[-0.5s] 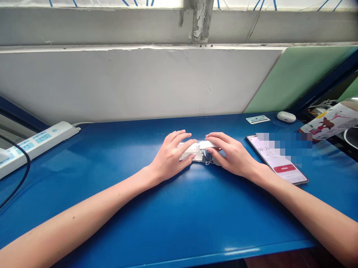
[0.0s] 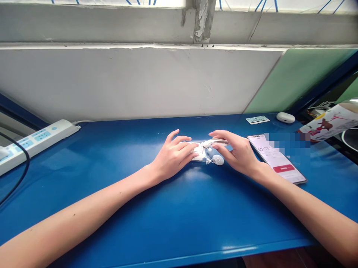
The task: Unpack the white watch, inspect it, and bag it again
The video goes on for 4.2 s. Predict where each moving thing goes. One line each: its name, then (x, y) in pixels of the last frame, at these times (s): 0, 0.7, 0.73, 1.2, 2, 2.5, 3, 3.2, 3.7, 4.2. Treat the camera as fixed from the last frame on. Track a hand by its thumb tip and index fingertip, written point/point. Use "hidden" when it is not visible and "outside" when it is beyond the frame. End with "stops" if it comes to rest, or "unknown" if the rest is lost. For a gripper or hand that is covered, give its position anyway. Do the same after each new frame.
white wristwatch: (206, 144) (202, 113) (202, 113) (193, 121) (192, 121) (194, 120) (195, 122) (195, 123) (194, 120) (195, 119)
left hand: (196, 154)/(199, 150) (198, 141)/(200, 146) (199, 140)/(200, 146) (199, 139)/(206, 142) (196, 142)/(204, 144) (197, 142)/(206, 147) (197, 143)/(206, 148) (197, 144)/(207, 148) (201, 141)/(209, 151) (200, 139)/(204, 146)
right hand: (213, 144)/(209, 137) (197, 107)/(188, 120) (197, 106)/(187, 119) (194, 112)/(181, 123) (194, 113)/(179, 121) (195, 110)/(180, 122) (196, 112)/(181, 125) (194, 113)/(181, 125) (192, 114)/(178, 114) (197, 107)/(183, 114)

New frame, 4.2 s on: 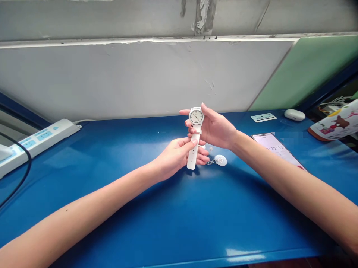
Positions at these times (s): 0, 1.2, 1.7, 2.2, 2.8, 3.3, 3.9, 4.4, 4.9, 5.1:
white wristwatch: (196, 118) (199, 120) (199, 119) (197, 119) (199, 118) (192, 123) (197, 127) stops
left hand: (201, 139)/(206, 146) (208, 148)/(213, 149) (208, 150)/(212, 148) (204, 149)/(209, 147) (198, 137)/(205, 136) (202, 139)/(205, 146) (204, 139)/(210, 147) (203, 140)/(206, 146) (204, 139)/(211, 148) (202, 139)/(210, 148)
right hand: (199, 104)/(183, 112) (196, 108)/(181, 114) (197, 108)/(181, 114) (199, 106)/(184, 113) (200, 102)/(197, 104) (188, 116)/(189, 122) (192, 110)/(183, 119) (205, 89)/(183, 111) (204, 87)/(182, 114) (206, 87)/(184, 114)

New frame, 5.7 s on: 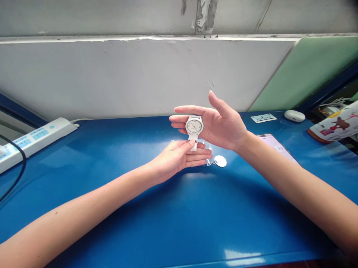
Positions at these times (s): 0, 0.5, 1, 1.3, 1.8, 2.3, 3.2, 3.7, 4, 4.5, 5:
white wristwatch: (194, 127) (187, 121) (202, 145) (211, 142) (208, 146) (202, 146) hidden hidden hidden hidden hidden
clear plastic pouch with white card and round tag: (202, 148) (202, 148) (202, 148) (194, 153) stops
left hand: (197, 141)/(208, 147) (183, 131)/(187, 128) (196, 154)/(199, 140) (195, 161)/(193, 142) (195, 157)/(192, 143) (195, 155)/(192, 142) (194, 155)/(193, 142) (194, 156)/(193, 142) (196, 165)/(193, 140) (196, 163)/(192, 140) (195, 162)/(192, 140)
right hand: (207, 88)/(176, 114) (194, 119)/(188, 119) (214, 146)/(211, 143) (222, 142)/(220, 139) (218, 146)/(215, 146) (211, 151)/(203, 147) (213, 156)/(206, 145) (203, 171)/(198, 153) (211, 154)/(208, 140) (205, 162)/(199, 148) (205, 157)/(199, 149)

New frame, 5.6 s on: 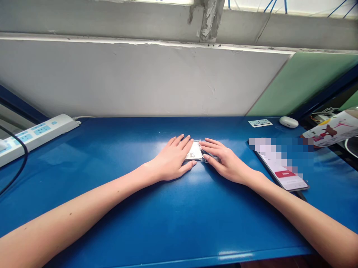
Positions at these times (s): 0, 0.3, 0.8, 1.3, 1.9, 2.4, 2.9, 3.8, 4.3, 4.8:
clear plastic pouch with white card and round tag: (195, 150) (195, 150) (195, 151) (195, 151) (193, 151) (196, 150) (198, 145) (205, 152) (204, 156) (202, 154)
right hand: (204, 157)/(194, 148) (202, 160)/(192, 153) (198, 166)/(193, 152) (196, 164)/(196, 156) (198, 157)/(193, 145) (211, 144)/(200, 136) (212, 144)/(208, 142) (214, 136)/(210, 135) (210, 145)/(206, 136) (209, 148)/(204, 140)

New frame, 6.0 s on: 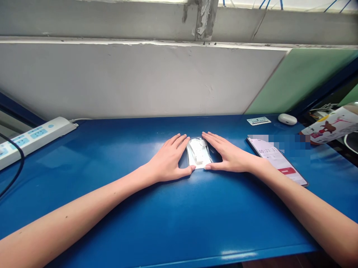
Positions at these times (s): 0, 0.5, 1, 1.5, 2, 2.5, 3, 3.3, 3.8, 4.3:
left hand: (194, 168)/(190, 140) (193, 167)/(190, 140) (192, 167)/(189, 139) (194, 168)/(189, 140) (194, 168)/(190, 140) (194, 168)/(190, 140) (191, 159)/(188, 143) (192, 161)/(190, 141) (191, 165)/(188, 139) (190, 163)/(187, 139)
right hand: (206, 170)/(200, 135) (206, 169)/(202, 136) (208, 170)/(202, 135) (207, 169)/(202, 137) (207, 168)/(202, 137) (207, 167)/(202, 136) (208, 151)/(205, 140) (209, 153)/(204, 140) (209, 159)/(205, 138) (211, 160)/(205, 137)

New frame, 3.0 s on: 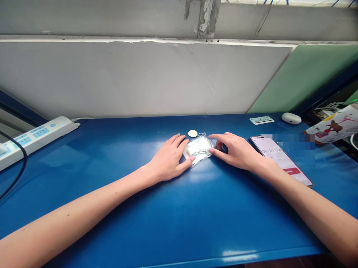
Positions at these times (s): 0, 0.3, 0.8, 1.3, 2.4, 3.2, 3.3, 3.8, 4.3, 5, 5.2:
left hand: (193, 158)/(190, 142) (195, 161)/(191, 141) (193, 164)/(190, 139) (192, 163)/(189, 138) (190, 156)/(189, 141) (187, 158)/(190, 127) (187, 158)/(191, 132) (189, 159)/(187, 138) (189, 158)/(187, 137) (192, 161)/(189, 139) (192, 159)/(189, 139)
right hand: (211, 150)/(207, 139) (211, 153)/(207, 139) (212, 158)/(207, 138) (213, 159)/(207, 136) (215, 154)/(204, 141) (215, 142)/(208, 135) (214, 142)/(207, 135) (209, 158)/(204, 137) (208, 154)/(204, 137) (204, 152)/(203, 139) (207, 148)/(203, 139)

